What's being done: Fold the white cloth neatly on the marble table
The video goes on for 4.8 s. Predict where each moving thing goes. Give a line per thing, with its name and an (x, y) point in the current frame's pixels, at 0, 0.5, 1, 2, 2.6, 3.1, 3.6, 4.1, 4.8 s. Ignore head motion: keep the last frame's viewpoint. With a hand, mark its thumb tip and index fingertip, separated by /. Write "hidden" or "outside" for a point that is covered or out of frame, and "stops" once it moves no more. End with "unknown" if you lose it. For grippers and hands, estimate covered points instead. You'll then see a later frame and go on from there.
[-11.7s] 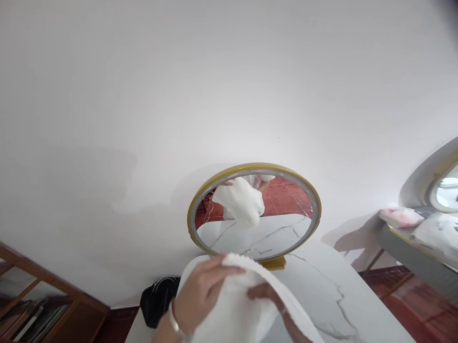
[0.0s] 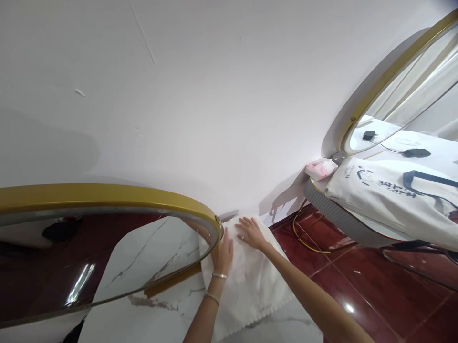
white cloth: (247, 274) (251, 287) (252, 272) (254, 270) (248, 245) (265, 307) (257, 303) (197, 342) outside
left hand: (231, 240)/(228, 230) (235, 271)/(231, 254) (235, 250)/(227, 236) (253, 314)/(240, 288) (244, 269)/(235, 251) outside/(251, 325) (229, 275)/(217, 259) (173, 309)/(172, 287) (192, 297)/(191, 276)
right hand: (238, 234)/(235, 224) (246, 253)/(243, 237) (249, 244)/(247, 229) (269, 285)/(263, 263) (258, 251)/(255, 234) (286, 332)/(278, 305) (278, 334)/(268, 309) unknown

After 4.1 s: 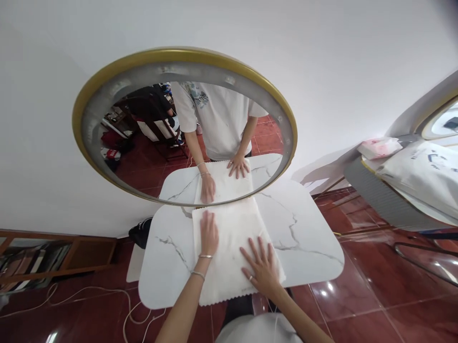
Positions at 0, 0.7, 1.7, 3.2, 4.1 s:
white cloth: (233, 248) (211, 253) (188, 240) (180, 274) (234, 247)
left hand: (215, 225)/(216, 211) (230, 222)/(230, 208) unknown

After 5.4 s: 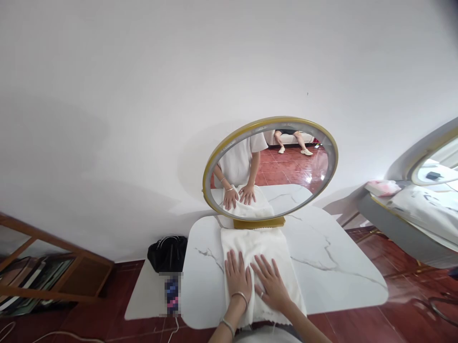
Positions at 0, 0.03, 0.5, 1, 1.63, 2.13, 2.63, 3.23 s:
white cloth: (259, 272) (260, 271) (262, 276) (261, 276) (262, 275) (299, 258) (277, 211) (265, 160)
left hand: (247, 268)/(240, 252) (248, 268)/(241, 252) (243, 273)/(240, 259) (229, 235)/(226, 233) (238, 238)/(239, 235) (297, 281)/(301, 284) (275, 171)/(294, 171) (258, 121)/(257, 123)
right hand: (255, 284)/(250, 264) (256, 285)/(251, 264) (260, 294)/(255, 272) (260, 300)/(255, 280) (260, 303)/(255, 282) unknown

